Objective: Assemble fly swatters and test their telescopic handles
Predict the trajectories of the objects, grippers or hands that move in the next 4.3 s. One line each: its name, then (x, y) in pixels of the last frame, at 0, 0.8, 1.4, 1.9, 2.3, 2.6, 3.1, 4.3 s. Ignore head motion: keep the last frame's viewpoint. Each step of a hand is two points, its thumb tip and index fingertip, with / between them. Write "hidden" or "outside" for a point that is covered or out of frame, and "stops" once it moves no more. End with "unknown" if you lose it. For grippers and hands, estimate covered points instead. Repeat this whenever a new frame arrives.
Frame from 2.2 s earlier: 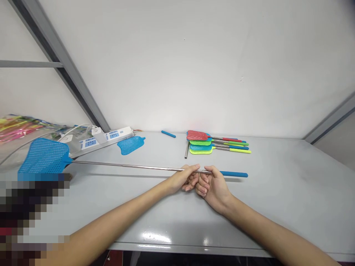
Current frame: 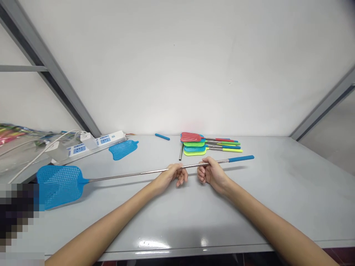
blue telescopic fly swatter: (150, 172) (143, 175) (142, 175) (137, 179) (136, 177) (136, 177) (135, 180) (134, 180)
left hand: (182, 164)/(187, 181) (183, 167)/(183, 178) (184, 167)/(180, 177) (183, 166)/(182, 183) (183, 167)/(182, 181) (184, 167)/(181, 180) stops
right hand: (203, 159)/(205, 171) (234, 151)/(236, 153) (240, 154)/(243, 153) (236, 155)/(241, 156) (237, 156)/(240, 160) (236, 156)/(240, 161) (235, 155)/(239, 160) (232, 158)/(236, 163)

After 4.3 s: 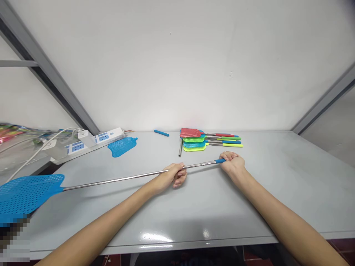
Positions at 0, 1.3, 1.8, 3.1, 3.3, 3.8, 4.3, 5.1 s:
left hand: (184, 163)/(179, 176) (183, 164)/(178, 178) (184, 164)/(182, 182) (187, 166)/(185, 186) (188, 166)/(185, 187) (189, 166)/(187, 186) (188, 165)/(189, 185) (182, 160)/(183, 176)
right hand: (232, 153)/(236, 158) (228, 160)/(231, 163) (226, 161)/(230, 164) (224, 165)/(227, 167) (224, 165)/(227, 167) (225, 164)/(227, 167) (221, 158)/(225, 159) (227, 152)/(230, 156)

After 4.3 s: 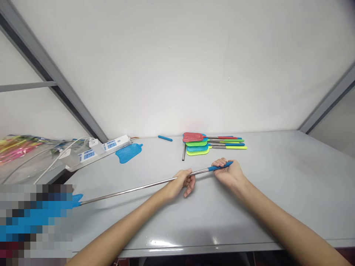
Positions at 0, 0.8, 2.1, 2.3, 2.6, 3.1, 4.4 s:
blue telescopic fly swatter: (139, 188) (141, 183) (143, 194) (144, 201) (143, 196) stops
left hand: (191, 169)/(193, 189) (185, 164)/(187, 180) (194, 171)/(192, 187) (197, 174)/(196, 191) (195, 172)/(197, 192) stops
right hand: (225, 161)/(229, 162) (230, 154)/(233, 158) (232, 154)/(237, 159) (232, 155)/(237, 159) (230, 155)/(236, 160) (228, 157)/(234, 160) (225, 156)/(231, 158)

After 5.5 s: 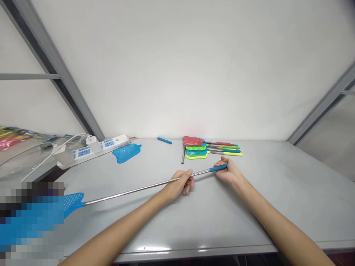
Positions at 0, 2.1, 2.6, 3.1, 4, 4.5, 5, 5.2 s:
blue telescopic fly swatter: (140, 189) hidden (142, 183) (142, 182) (141, 181) (141, 180) (143, 174) (142, 174)
right hand: (221, 160)/(223, 158) (212, 178)/(208, 179) (229, 153)/(225, 157) (222, 158)/(223, 164) (219, 173)/(217, 177) (216, 175)/(209, 177) (213, 172)/(206, 174) (213, 171)/(205, 171)

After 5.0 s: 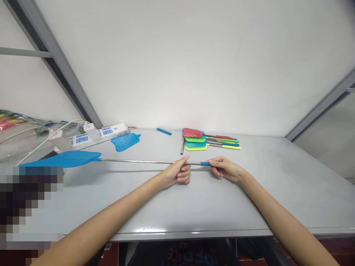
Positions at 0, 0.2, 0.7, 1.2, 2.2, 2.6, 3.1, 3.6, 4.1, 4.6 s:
blue telescopic fly swatter: (141, 162) (141, 162) (142, 161) (155, 151) (154, 152) (150, 155) (141, 153) (139, 154) (148, 161) (148, 164)
left hand: (189, 157)/(182, 171) (186, 155)/(182, 171) (188, 158)/(184, 168) (173, 147)/(177, 161) (144, 141)/(141, 151) (144, 145)/(142, 155) (137, 141)/(138, 154) (139, 143)/(140, 157) (148, 149)/(147, 161) (153, 153)/(152, 165)
right hand: (211, 163)/(204, 165) (211, 162)/(203, 162) (212, 161)/(203, 161) (216, 157)/(212, 159) (214, 161)/(206, 158) (213, 162)/(204, 160) (207, 167)/(198, 164) stops

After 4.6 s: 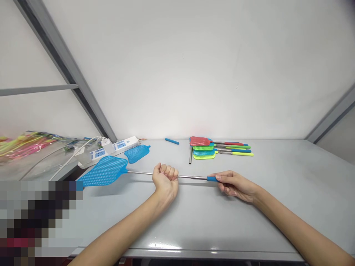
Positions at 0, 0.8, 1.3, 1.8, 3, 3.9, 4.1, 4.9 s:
blue telescopic fly swatter: (158, 175) (159, 176) (159, 175) (158, 177) (160, 168) (156, 164) (154, 164) (154, 169)
left hand: (163, 164)/(162, 176) (168, 165)/(167, 177) (169, 165)/(169, 177) (171, 167)/(170, 179) (161, 156)/(154, 163) (157, 154)/(150, 159) (154, 152)/(146, 157) (160, 158)/(157, 167)
right hand: (218, 177)/(209, 176) (217, 178)/(208, 176) (215, 178)/(206, 177) (212, 180)/(203, 179) (210, 180)/(202, 183) (207, 181)/(199, 186) (204, 182)/(196, 187) (211, 180)/(211, 189)

